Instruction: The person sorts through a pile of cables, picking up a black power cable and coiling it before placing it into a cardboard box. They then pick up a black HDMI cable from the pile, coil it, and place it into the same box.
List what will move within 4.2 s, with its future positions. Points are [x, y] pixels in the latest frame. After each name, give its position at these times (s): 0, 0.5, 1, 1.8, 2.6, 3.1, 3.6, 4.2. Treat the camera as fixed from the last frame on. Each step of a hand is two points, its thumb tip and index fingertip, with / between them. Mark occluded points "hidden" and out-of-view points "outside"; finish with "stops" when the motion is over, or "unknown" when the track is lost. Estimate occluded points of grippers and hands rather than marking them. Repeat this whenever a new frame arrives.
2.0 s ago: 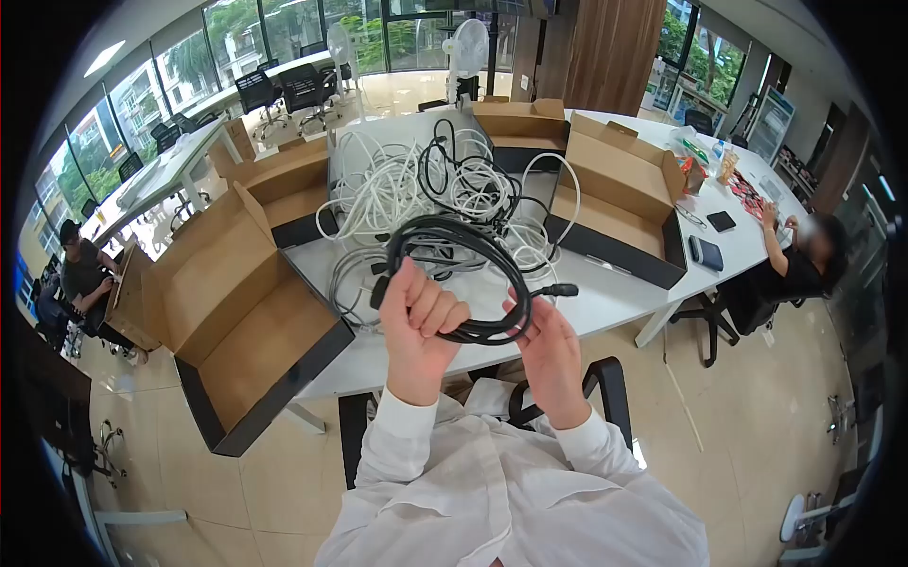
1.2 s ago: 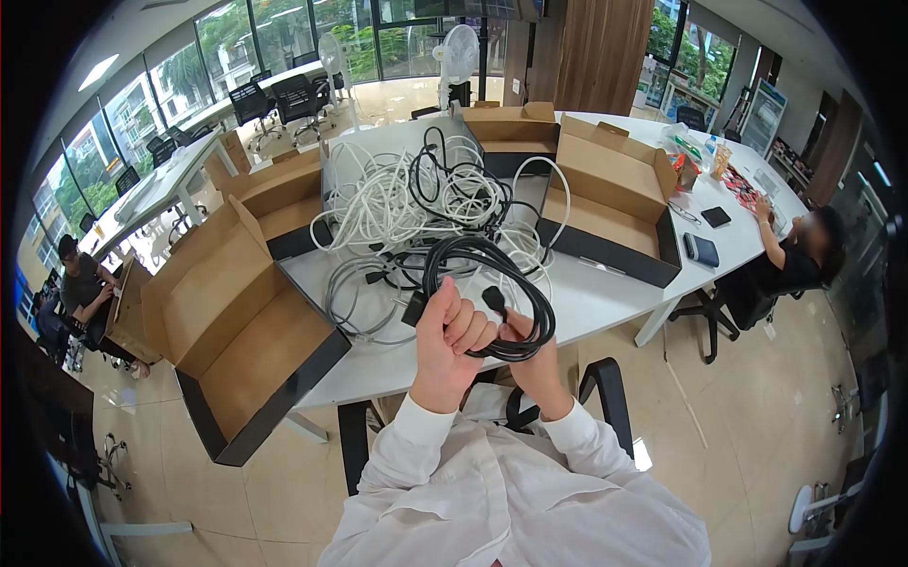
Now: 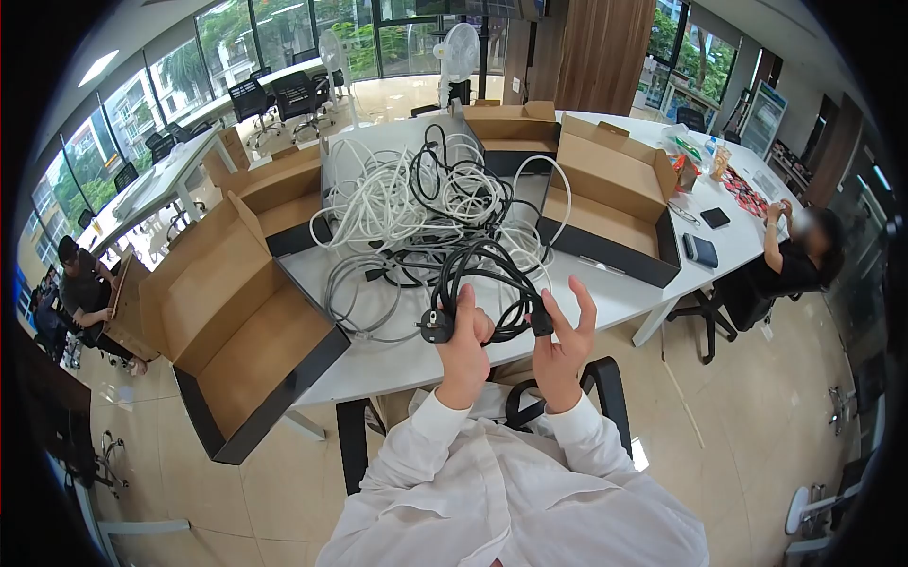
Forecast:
black power cable: [484, 292] [498, 301] [529, 338] [560, 348] [520, 328] [540, 314] [676, 207] [630, 221]
left hand: [466, 289]/[465, 324] [457, 275]/[450, 312] [509, 316]/[490, 355] [508, 320]/[515, 324] [511, 317]/[498, 333] [510, 308]/[515, 294] [478, 304]/[497, 294] [476, 304]/[491, 302]
right hand: [544, 315]/[545, 294] [569, 344]/[582, 325] [566, 292]/[546, 291] [559, 344]/[531, 363] [525, 325]/[518, 322] [593, 308]/[545, 317] [681, 199]/[675, 204] [614, 238]/[624, 232]

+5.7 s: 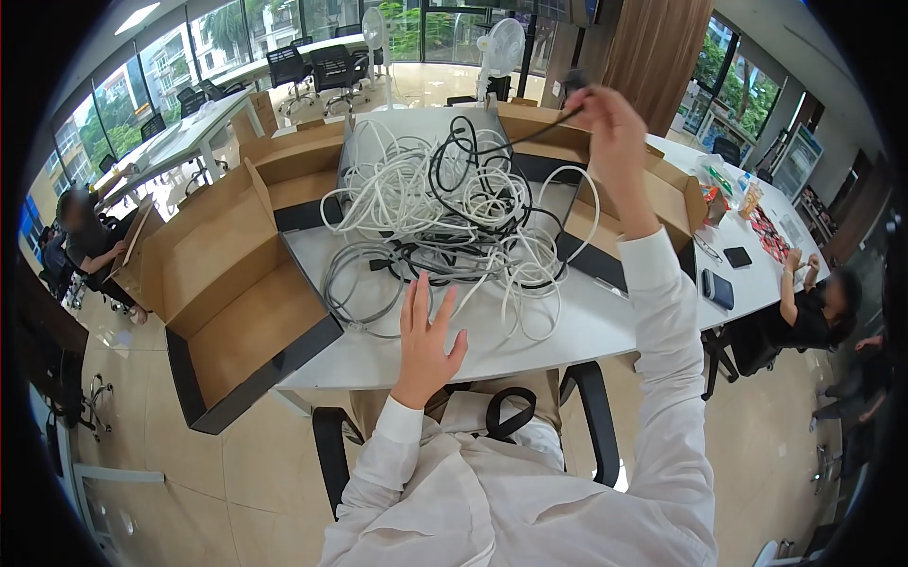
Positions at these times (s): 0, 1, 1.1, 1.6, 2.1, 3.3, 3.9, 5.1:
black HDMI cable: [480, 173] [524, 214] [506, 204] [432, 110] [472, 198] [454, 241] [473, 237] [473, 239]
left hand: [461, 332]/[455, 289] [466, 208]/[461, 204] [439, 177]/[435, 177] [337, 84]/[358, 74] [377, 161]/[382, 147] [408, 195]/[409, 197] [401, 203]/[417, 237] [356, 236]/[370, 241]
right hand: [587, 103]/[576, 100] [634, 194]/[614, 188] [607, 204]/[595, 202] [539, 190]/[531, 176] [644, 188]/[636, 183] [507, 283]/[519, 285] [505, 304]/[501, 293] [611, 197]/[615, 195]

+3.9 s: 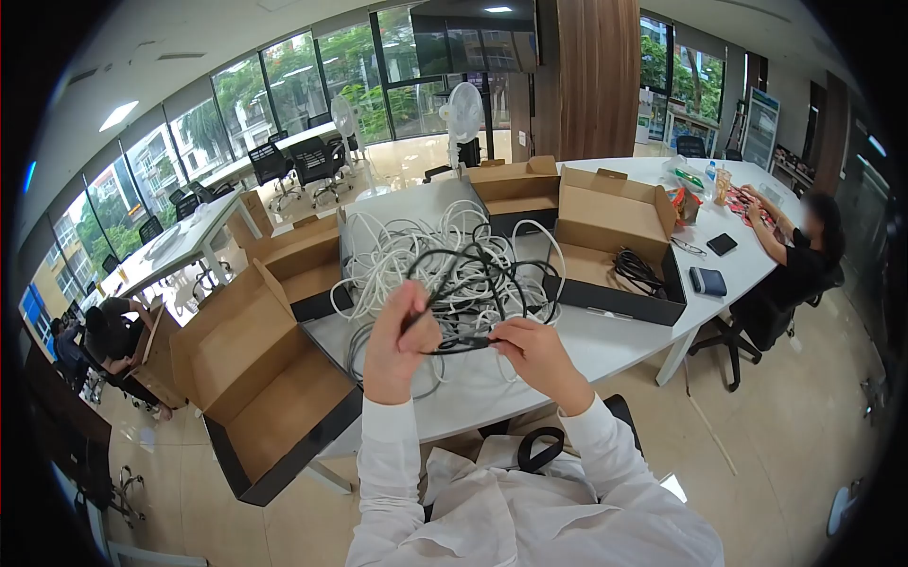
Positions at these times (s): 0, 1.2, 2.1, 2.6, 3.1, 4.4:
black HDMI cable: [465, 298] [475, 298] [545, 301] [453, 345] [443, 327] [470, 356]
left hand: [399, 281]/[416, 305] [369, 314]/[380, 316] [466, 358]/[426, 315] [457, 351]/[484, 359] [383, 346]/[399, 338] [462, 343]/[477, 314]
right hand: [501, 346]/[495, 338] [563, 236]/[566, 233] [603, 240]/[565, 219] [485, 344]/[477, 309] [519, 388]/[488, 350] [495, 390]/[489, 385]

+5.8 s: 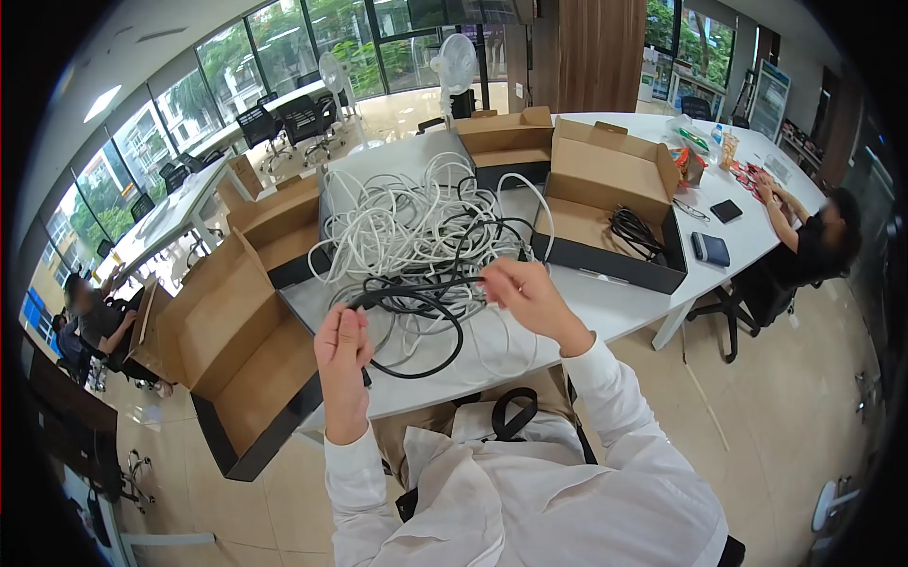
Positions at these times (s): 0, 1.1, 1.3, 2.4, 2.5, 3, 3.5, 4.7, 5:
black HDMI cable: [421, 315] [451, 259] [448, 253] [428, 302] [412, 296] [412, 270] [442, 270] [454, 278] [452, 273]
left hand: [349, 309]/[366, 317] [401, 299]/[376, 272] [411, 307]/[378, 293] [369, 289]/[377, 284] [360, 282]/[366, 275] [362, 261]/[373, 265] [380, 272]/[408, 281] [416, 275]/[422, 281] [412, 266]/[422, 268]
right hand: [485, 279]/[484, 279] [537, 229]/[505, 258] [544, 231]/[515, 257] [439, 297]/[426, 298] [457, 252]/[444, 254] [463, 246]/[451, 232] [494, 210]/[474, 221] [453, 244]/[451, 207] [448, 240]/[470, 235]

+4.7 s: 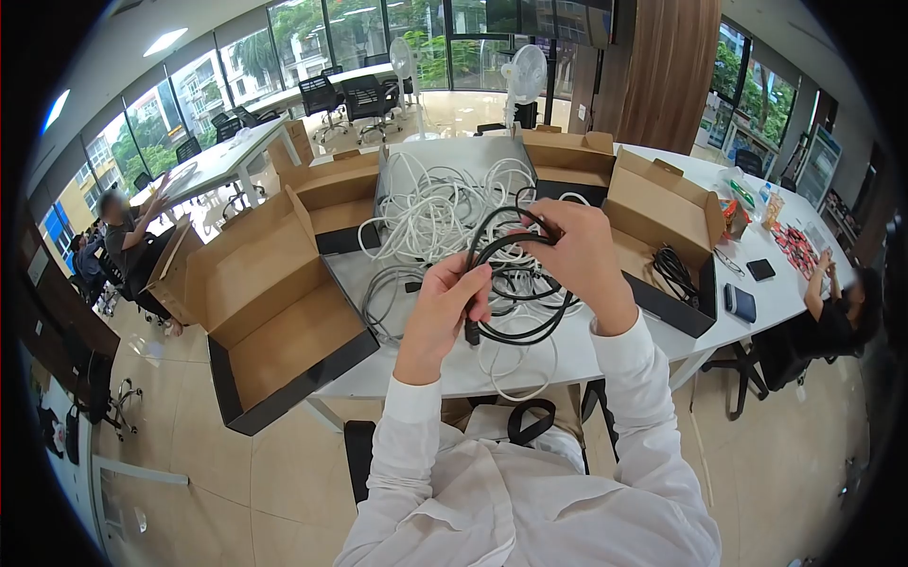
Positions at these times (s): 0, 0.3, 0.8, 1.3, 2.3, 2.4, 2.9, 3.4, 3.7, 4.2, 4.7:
black HDMI cable: [519, 276] [519, 272] [509, 269] [493, 279] [479, 271] [474, 272] [495, 283] [493, 270] [491, 263] [514, 252] [526, 231]
left hand: [485, 266]/[488, 273] [484, 256]/[492, 260] [462, 248]/[473, 255] [439, 249]/[451, 259] [414, 245]/[430, 248] [408, 246]/[426, 250] [448, 268]/[451, 272] [432, 250]/[439, 256] [438, 246]/[442, 256] [477, 221]/[475, 233] [492, 195]/[492, 210]
right hand: [524, 245]/[529, 210] [520, 240]/[540, 240] [538, 217]/[529, 229] [528, 237]/[528, 248] [528, 252]/[511, 234] [530, 254]/[518, 230] [629, 178]/[613, 185] [586, 217]/[579, 208] [553, 234]/[556, 212] [535, 257]/[538, 164] [547, 207]/[552, 201]

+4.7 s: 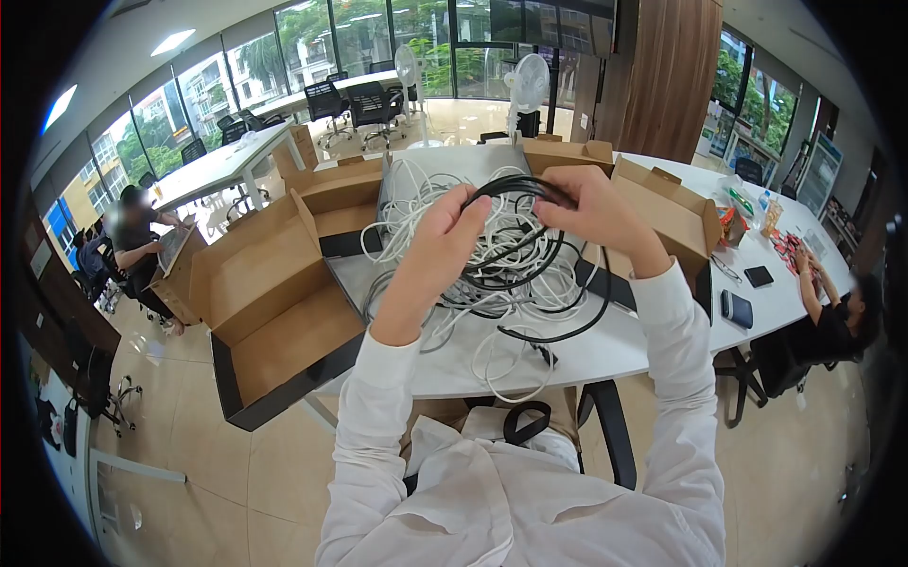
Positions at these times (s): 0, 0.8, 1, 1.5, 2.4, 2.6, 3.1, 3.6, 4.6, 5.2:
black HDMI cable: [519, 234] [540, 216] [563, 192] [629, 129] [557, 306] [557, 327] [561, 351] [548, 318] [574, 362] [603, 336]
left hand: [486, 199]/[486, 213] [483, 186]/[499, 197] [493, 188]/[519, 179] [493, 237]/[538, 217] [510, 250]/[508, 294] [511, 266]/[507, 303] [523, 283]/[515, 314] [511, 270]/[509, 303] [550, 315]/[539, 343] [553, 303]/[556, 332]
right hand: [539, 211]/[545, 206] [567, 149]/[562, 165] [602, 126]/[595, 144] [715, 87]/[691, 114] [600, 244]/[579, 211] [563, 277]/[541, 245] [549, 306]/[549, 273] [588, 287]/[585, 268] [596, 327]/[608, 318] [648, 289]/[706, 288]

